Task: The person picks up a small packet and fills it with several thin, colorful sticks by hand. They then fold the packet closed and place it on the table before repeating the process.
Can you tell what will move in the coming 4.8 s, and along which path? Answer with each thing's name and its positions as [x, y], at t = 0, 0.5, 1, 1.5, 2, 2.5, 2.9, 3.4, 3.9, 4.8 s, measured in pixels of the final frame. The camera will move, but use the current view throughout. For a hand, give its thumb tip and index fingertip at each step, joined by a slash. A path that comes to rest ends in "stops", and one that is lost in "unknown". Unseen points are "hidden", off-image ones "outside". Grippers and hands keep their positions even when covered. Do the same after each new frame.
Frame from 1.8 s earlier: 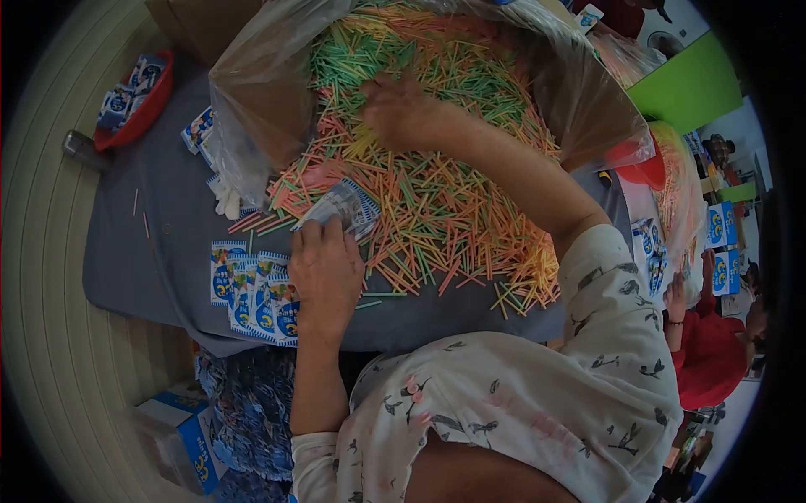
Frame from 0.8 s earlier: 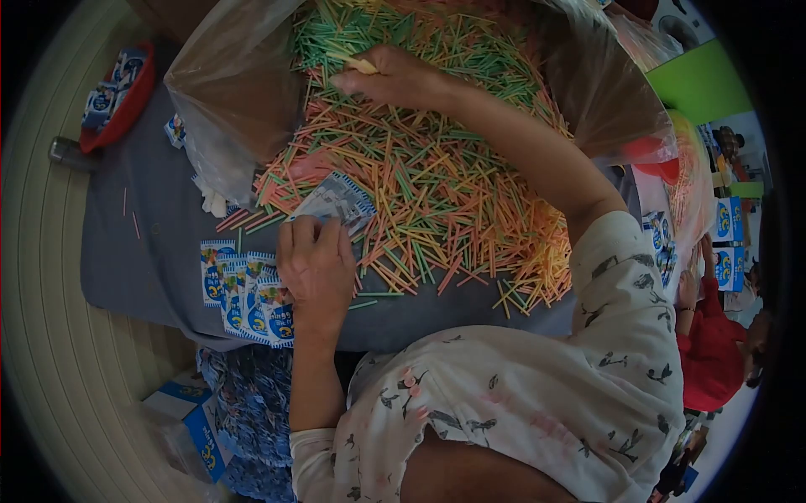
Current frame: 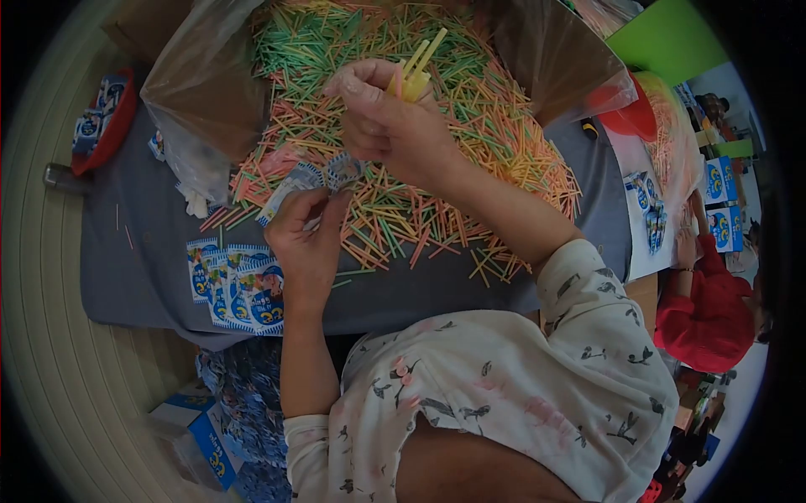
small blue and white packet: [335, 175] [370, 122] [379, 108] [376, 128] [368, 143] [304, 281] [300, 291] [295, 303] stops
small blue and white packet: [287, 195] [287, 195] [287, 195] [287, 195] [287, 195] [287, 195] [287, 195] [290, 192] [299, 186] [325, 157]
bunch of mostly pink sticks: hidden hidden hidden hidden hidden hidden hidden [303, 85] [330, 46] [415, 34]
left hand: [343, 196]/[332, 193] [364, 151]/[356, 147] [374, 133]/[371, 124] [364, 118]/[365, 111] [342, 124]/[338, 118] [307, 294]/[284, 250] [298, 232]/[291, 199] [293, 210]/[292, 207] [297, 211]/[297, 203] [313, 184]/[303, 183]
right hand: [349, 76]/[324, 94] [393, 54]/[347, 78] [372, 48]/[335, 79] [346, 92]/[311, 83] [363, 135]/[352, 120] [361, 228]/[349, 215] [346, 120]/[325, 107] [324, 96]/[326, 87] [317, 51]/[313, 58] [394, 7]/[370, 34]

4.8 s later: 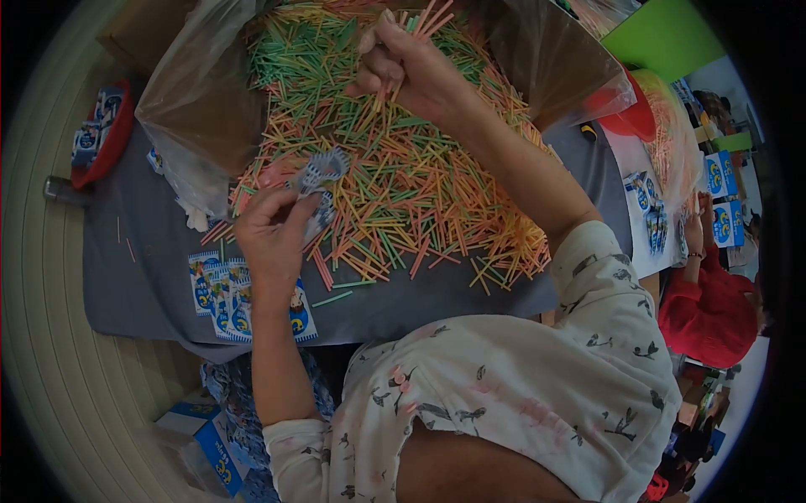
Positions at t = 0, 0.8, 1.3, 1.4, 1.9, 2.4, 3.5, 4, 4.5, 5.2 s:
small blue and white packet: [321, 174] [401, 105] [405, 136] [399, 157] [307, 316] stops
small blue and white packet: [317, 216] [317, 216] [317, 216] [317, 216] [317, 216] [317, 216] [310, 204] [302, 203] [310, 206] [314, 209]
bunch of mostly pink sticks: [409, 44] [444, 63] hidden hidden hidden hidden hidden hidden hidden hidden
bunch of green, yellow and pink sticks: hidden hidden hidden hidden hidden hidden [391, 68] [363, 63] [442, 35] [408, 85]
left hand: [311, 199]/[301, 198] [392, 136]/[386, 122] [387, 141]/[384, 125] [398, 185]/[394, 163] [308, 318]/[304, 284] [302, 232]/[294, 206] [301, 234]/[297, 227] [294, 238]/[290, 219] stops
right hand: [387, 17]/[363, 46] [404, 52]/[352, 80] [391, 94]/[340, 105] [378, 117]/[332, 130] [373, 99]/[355, 91] [352, 102]/[345, 96] [383, 80]/[371, 69] [365, 61]/[360, 54] [427, 21]/[415, 20] [429, 82]/[418, 82]

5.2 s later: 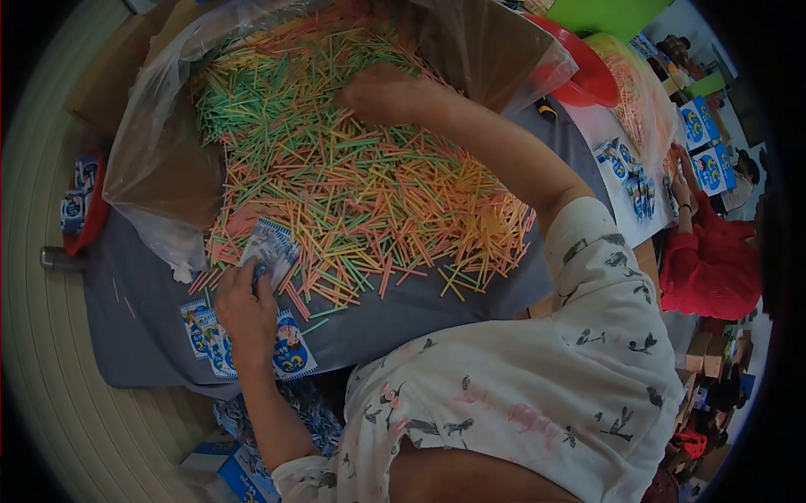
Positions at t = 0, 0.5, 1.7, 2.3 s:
small blue and white packet: [267, 253] [270, 246] [346, 134] [345, 112]
bunch of green, yellow and pink sticks: [345, 111] [385, 52] [406, 46] hidden
left hand: [261, 274]/[255, 267] [261, 264]/[252, 269] [334, 167]/[324, 161] [334, 143]/[330, 130]
right hand: [364, 103]/[355, 105] [364, 57]/[358, 67] [379, 23]/[331, 72] [333, 40]/[301, 72]

